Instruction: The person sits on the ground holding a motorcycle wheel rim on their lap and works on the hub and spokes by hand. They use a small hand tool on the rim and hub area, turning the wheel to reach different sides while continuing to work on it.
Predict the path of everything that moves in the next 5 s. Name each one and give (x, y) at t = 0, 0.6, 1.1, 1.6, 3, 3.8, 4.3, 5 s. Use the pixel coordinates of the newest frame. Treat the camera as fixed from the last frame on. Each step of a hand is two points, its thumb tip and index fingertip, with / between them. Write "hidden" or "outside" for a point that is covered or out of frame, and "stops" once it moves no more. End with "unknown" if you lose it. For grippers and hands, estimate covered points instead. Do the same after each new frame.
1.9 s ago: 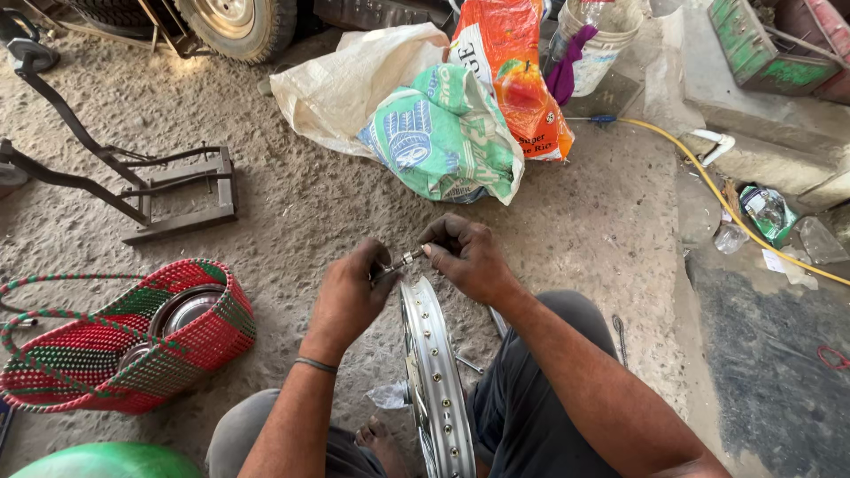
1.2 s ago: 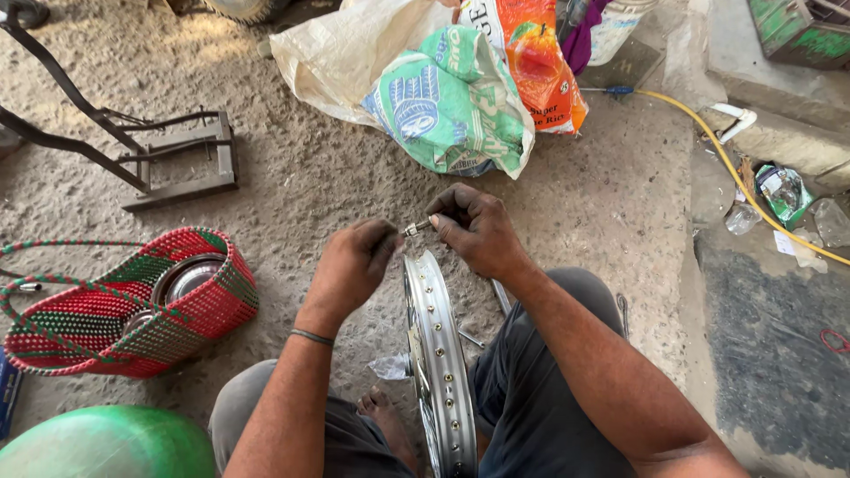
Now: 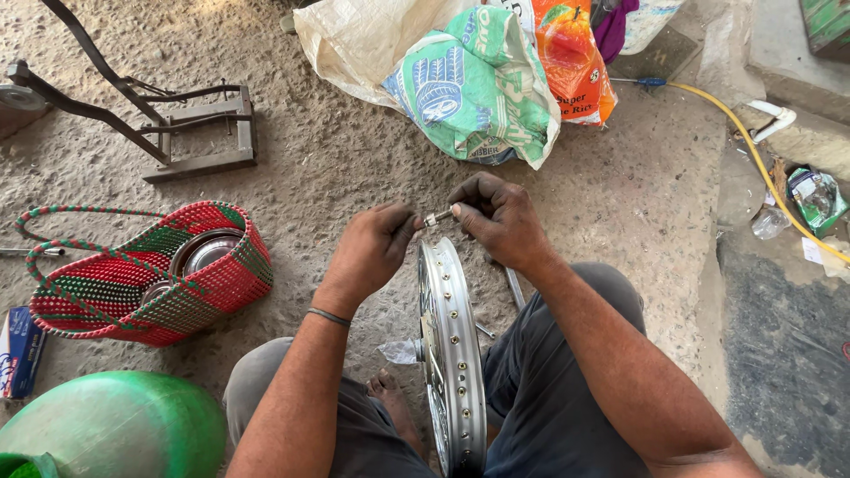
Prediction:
metal axle rod with spacer and nut: (426, 222) (426, 221) (424, 220) (385, 217) (386, 193) (373, 196) (377, 188) (380, 188)
left hand: (426, 226)/(413, 221) (426, 226)/(410, 221) (420, 226)/(406, 221) (389, 194)/(395, 191) (389, 197)/(394, 177) (394, 186)/(385, 178) (400, 194)/(400, 183) (398, 193)/(395, 179)
right hand: (456, 209)/(454, 204) (455, 210)/(453, 205) (456, 207)/(454, 202) (468, 198)/(451, 207) (434, 215)/(431, 246) (429, 220)/(438, 244) (431, 219)/(439, 248) (436, 212)/(440, 243)

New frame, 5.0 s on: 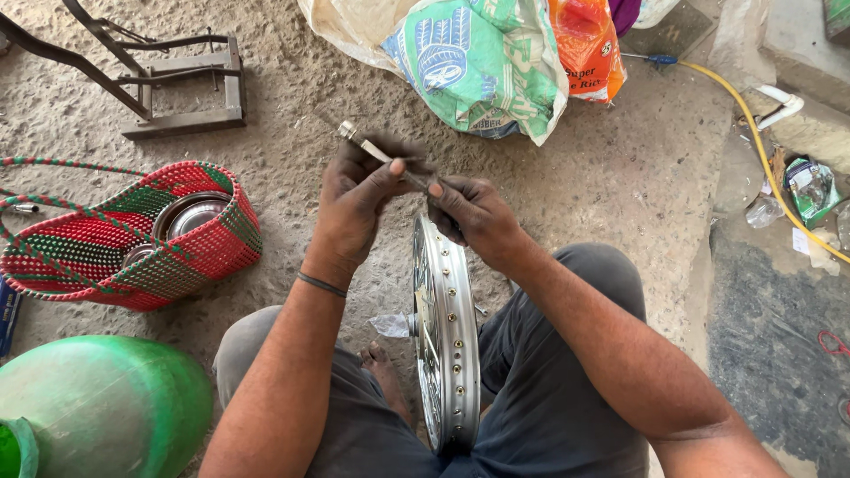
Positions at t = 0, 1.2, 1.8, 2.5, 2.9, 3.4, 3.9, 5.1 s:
metal axle rod with spacer and nut: (380, 155) (373, 157) (380, 152) (374, 152) (377, 154) (372, 160) (376, 149) (404, 159)
left hand: (400, 161)/(396, 146) (396, 160)/(395, 154) (399, 167)/(397, 144) (398, 161)/(400, 149) (400, 163)/(398, 147) (397, 162)/(393, 147) (393, 159)/(392, 137) (348, 132)/(363, 151)
right hand: (438, 184)/(440, 218) (435, 188)/(440, 220) (440, 183)/(440, 215) (435, 185)/(439, 219) (445, 176)/(439, 212) (445, 176)/(442, 212) (445, 176)/(442, 212) (454, 172)/(451, 216)

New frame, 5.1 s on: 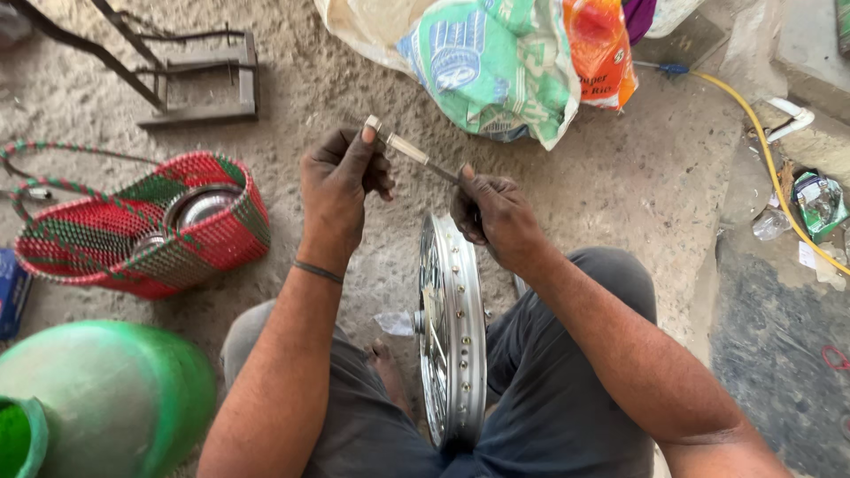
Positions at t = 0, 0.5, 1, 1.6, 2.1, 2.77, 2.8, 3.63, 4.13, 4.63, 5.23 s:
silver spoked motorcycle wheel: (452, 327) (452, 327) (456, 323) (481, 335) (442, 320) (413, 310) (412, 310) (415, 311) (412, 314) (422, 325) (438, 322)
metal axle rod with spacer and nut: (418, 157) (429, 183) (397, 294) (419, 300) (433, 305) (452, 312) (452, 312) (451, 315) (450, 318) (428, 319) (404, 320)
left hand: (365, 127)/(378, 147) (374, 172)/(370, 185) (388, 259)/(375, 264) (418, 274)/(402, 288) (417, 347)/(413, 331) (402, 328)/(402, 318) (401, 327)/(400, 318) (389, 324)/(387, 326) stops
right hand: (467, 172)/(462, 214) (469, 188)/(465, 221) (465, 251)/(499, 258) (503, 267)/(535, 268) (521, 246)/(520, 269) (468, 304)/(464, 306) (468, 306)/(462, 305) (461, 311)/(457, 305) (465, 306)/(462, 322) stops

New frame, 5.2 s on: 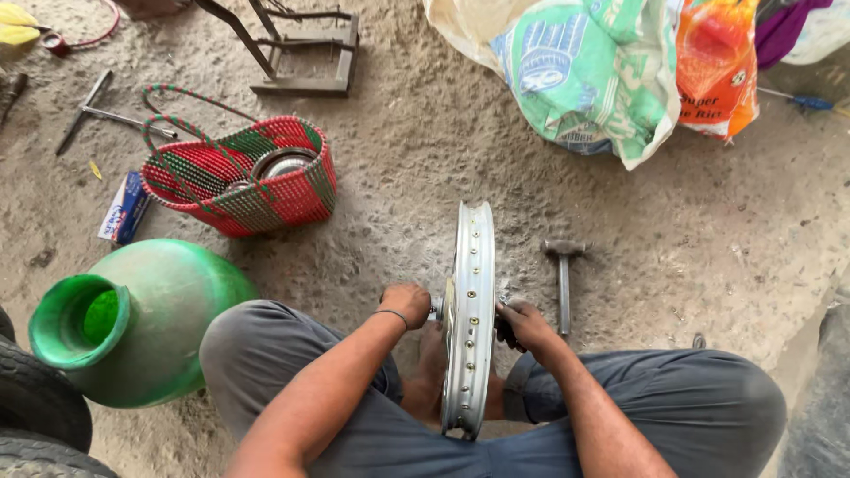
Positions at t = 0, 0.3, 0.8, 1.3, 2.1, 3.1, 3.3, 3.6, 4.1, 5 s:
left hand: (422, 307)/(419, 304) (425, 303)/(423, 301) (425, 305)/(424, 304) (426, 312)/(427, 307) (429, 312)/(429, 301) (429, 330)/(433, 306) (427, 304)/(428, 298) (428, 311)/(426, 304) stops

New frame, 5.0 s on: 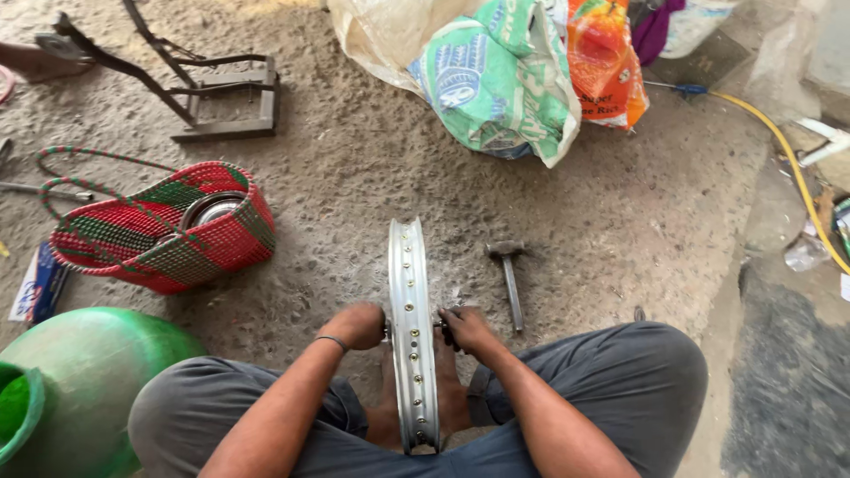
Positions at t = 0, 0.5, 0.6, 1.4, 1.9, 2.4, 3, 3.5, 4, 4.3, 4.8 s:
silver spoked motorcycle wheel: (413, 335) (428, 331) (428, 330) (431, 328) (432, 327) (435, 326) (435, 326) (446, 318) (457, 289) (461, 304) (443, 317)
left hand: (384, 333)/(378, 331) (385, 330)/(382, 327) (384, 330)/(383, 328) (384, 334)/(383, 333) (382, 335)/(383, 337) (389, 332)/(390, 336) (385, 333)/(389, 334) (393, 326)/(394, 324) (403, 317)/(407, 316) (404, 320)/(409, 318) (395, 328)/(394, 333)
right hand: (438, 309)/(443, 331) (449, 309)/(450, 328) (449, 308)/(450, 329) (447, 312)/(450, 324) (450, 316)/(451, 324) (459, 314)/(458, 330) (461, 313)/(457, 326) (467, 319)/(469, 324) (467, 292)/(465, 290) (474, 300)/(468, 297) (468, 316)/(464, 321)

